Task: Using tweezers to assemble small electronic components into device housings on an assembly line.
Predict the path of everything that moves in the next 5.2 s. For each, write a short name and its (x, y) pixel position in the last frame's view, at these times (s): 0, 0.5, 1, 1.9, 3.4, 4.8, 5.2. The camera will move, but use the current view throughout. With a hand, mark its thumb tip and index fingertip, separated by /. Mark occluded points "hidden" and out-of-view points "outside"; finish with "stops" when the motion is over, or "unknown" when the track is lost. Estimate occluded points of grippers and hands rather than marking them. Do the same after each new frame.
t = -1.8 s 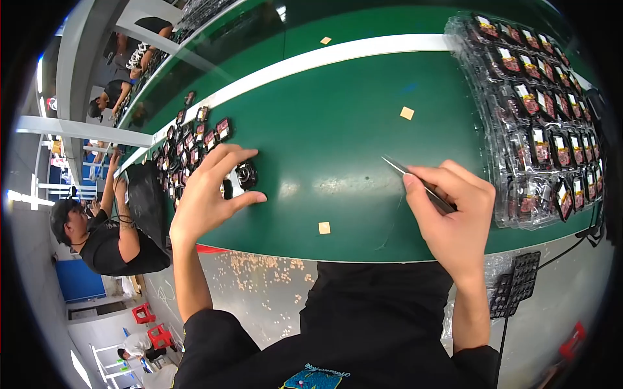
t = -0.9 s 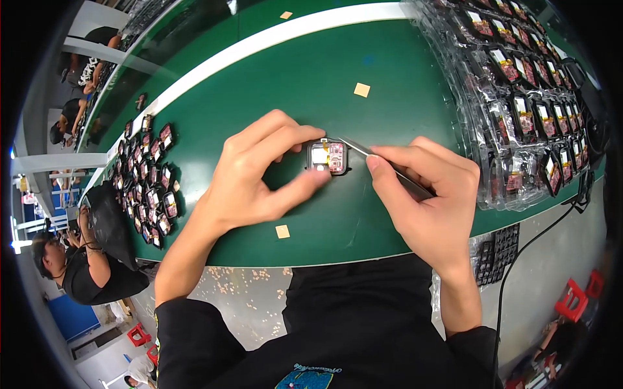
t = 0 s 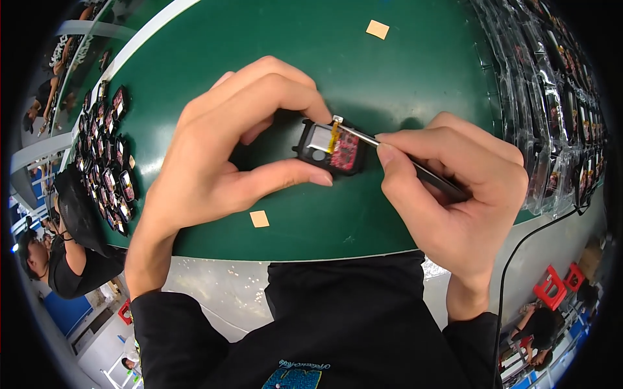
metal tweezers: (403, 160) (404, 161) (400, 164) (395, 160) (390, 170) (387, 134) (384, 141)
black watch housing with red circuit board: (331, 148) (328, 147) (325, 150) (323, 145) (308, 156) hidden hidden
left hand: (318, 182)/(328, 104) (311, 190)/(319, 111) (304, 201)/(310, 116) (299, 186)/(309, 112) (287, 206)/(303, 129) outside outside
right hand: (395, 155)/(392, 141) (395, 155)/(391, 142) (398, 159)/(389, 146) (391, 157)/(383, 133) (387, 167)/(373, 153) (385, 135)/(381, 127) (376, 142)/(372, 129)

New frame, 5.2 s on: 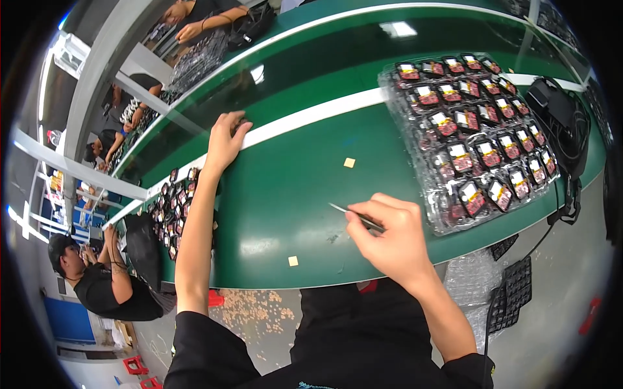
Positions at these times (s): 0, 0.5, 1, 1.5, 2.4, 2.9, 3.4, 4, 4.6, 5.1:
metal tweezers: (357, 217) (371, 209) (365, 226) (366, 223) (364, 222) (360, 222) (361, 223) (358, 226) (370, 222) (372, 214)
black watch housing with red circuit board: (237, 124) (315, 204) (325, 219) (326, 217) (326, 216) (326, 217) (320, 221) (320, 223) (326, 222) (338, 187)
left hand: (250, 125)/(244, 115) (320, 229)/(327, 187) (322, 245)/(329, 207) (322, 246)/(329, 200) (321, 242)/(327, 201) (318, 242)/(326, 202) (307, 247)/(323, 207) (309, 245)/(321, 212) (313, 244)/(325, 208) (312, 196)/(318, 164)
right hand: (353, 218)/(351, 212) (367, 209)/(367, 202) (364, 225)/(360, 216) (365, 222)/(359, 213) (360, 221)/(356, 214) (362, 223)/(352, 210) (361, 225)/(352, 216) (358, 227)/(349, 219) (368, 223)/(361, 216) (371, 215)/(368, 205)

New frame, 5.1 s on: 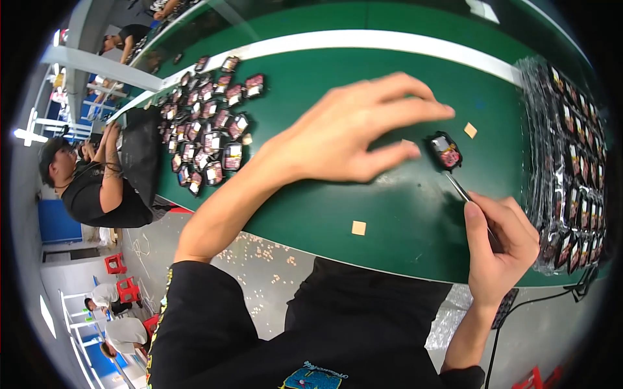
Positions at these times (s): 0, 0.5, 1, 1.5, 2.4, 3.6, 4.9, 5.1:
metal tweezers: (471, 205) (459, 189) (465, 200) (448, 216) (441, 210) (443, 219) hidden hidden
black watch housing with red circuit board: (254, 86) (262, 82) (402, 177) (403, 197) (404, 194) (394, 201) (331, 131) (339, 135)
left hand: (405, 146)/(434, 111) (266, 102)/(262, 71) (381, 191)/(417, 151) (380, 224)/(408, 175) (381, 227)/(401, 170) (376, 229)/(391, 182) (329, 140)/(330, 109) (341, 148)/(333, 114)
right hand: (468, 204)/(473, 193) (456, 190)/(458, 179) (462, 196)/(465, 187) (445, 214)/(445, 204) (441, 212)/(441, 195) (440, 220)/(436, 206) (439, 274)/(432, 282) (436, 276)/(427, 284)

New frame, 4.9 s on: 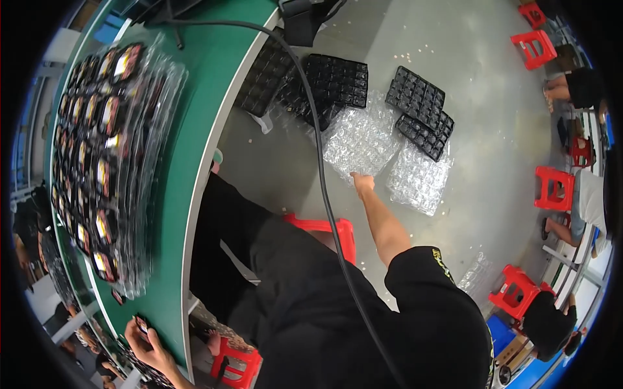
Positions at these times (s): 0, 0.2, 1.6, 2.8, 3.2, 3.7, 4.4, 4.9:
metal tweezers: hidden hidden hidden hidden outside (439, 99) (174, 325) (128, 300)
black watch housing with red circuit board: (118, 296) hidden hidden (73, 150) (67, 151) stops
black watch housing with red circuit board: (142, 325) (140, 328) (124, 287) (58, 130) (65, 128) stops
clear plastic tray: (360, 144) (359, 142) hidden (127, 136) (118, 144) (96, 146) stops
left hand: (146, 328)/(133, 319) (146, 330)/(133, 323) (131, 294)/(113, 279) (66, 152)/(58, 110) (59, 158)/(54, 117) (100, 299)/(89, 294) (150, 307)/(135, 294) (150, 317)/(128, 303)

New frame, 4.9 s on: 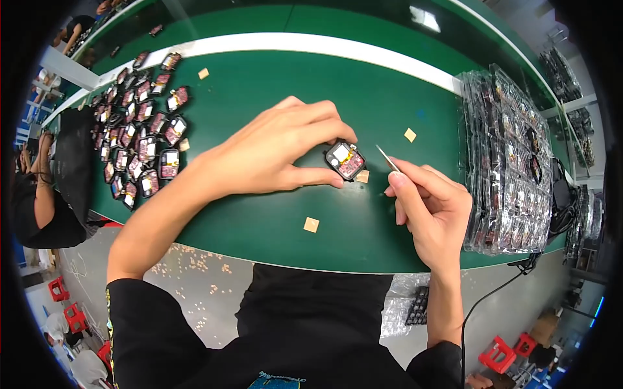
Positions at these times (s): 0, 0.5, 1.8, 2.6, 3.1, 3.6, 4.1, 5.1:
metal tweezers: (401, 175) (394, 204) (382, 193) (389, 198) (392, 199) (384, 189) (381, 202) (566, 135)
black watch housing with red circuit board: (345, 160) (348, 184) (346, 179) (345, 181) (344, 182) (348, 182) (368, 200) (556, 136)
left hand: (334, 180)/(351, 141) (331, 211)/(354, 165) (328, 205)/(345, 158) (329, 208)/(349, 168) (328, 207)/(349, 170) (328, 204)/(360, 159) (294, 113)/(313, 85) (324, 138)/(361, 109)
right hand: (392, 179)/(386, 160) (386, 202)/(386, 193) (379, 193)/(380, 178) (380, 194)/(378, 186) (384, 197)/(383, 186) (362, 193)/(375, 168) (360, 219)/(389, 190) (560, 131)/(556, 132)

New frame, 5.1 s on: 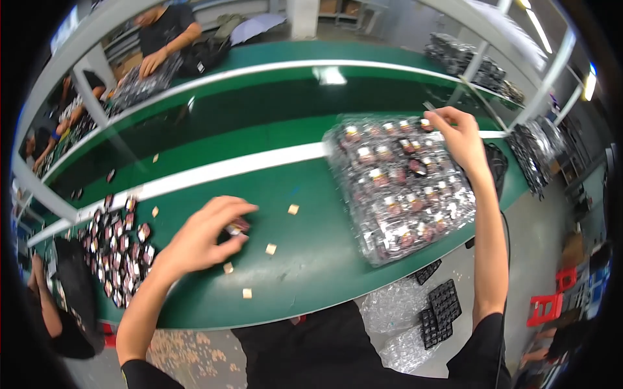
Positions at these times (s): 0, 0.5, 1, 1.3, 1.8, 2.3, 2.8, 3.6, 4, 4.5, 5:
metal tweezers: (438, 114) (294, 254) (298, 258) (298, 257) (297, 258) (297, 259) (299, 262) (286, 263) (318, 245) (443, 139) (333, 243)
black watch housing with red circuit board: (236, 228) (255, 251) (254, 253) (253, 252) (253, 254) (253, 255) (255, 258) (255, 261) (304, 242) (436, 142) (401, 152)
left hand: (237, 235)/(251, 207) (259, 269)/(262, 236) (260, 281)/(264, 246) (261, 282)/(263, 243) (256, 283)/(258, 247) (255, 286)/(256, 250) (258, 287)/(258, 253) (257, 274)/(269, 237) (165, 166)/(163, 147) (166, 160)/(171, 150) (263, 259)/(257, 235)
right hand: (427, 117)/(430, 118) (292, 258)/(283, 245) (292, 259)/(289, 252) (296, 260)/(290, 250) (298, 260)/(286, 249) (296, 262)/(289, 255) (295, 264)/(289, 257) (273, 274)/(272, 248) (307, 257)/(319, 227) (433, 140)/(445, 142) (335, 250)/(322, 232)

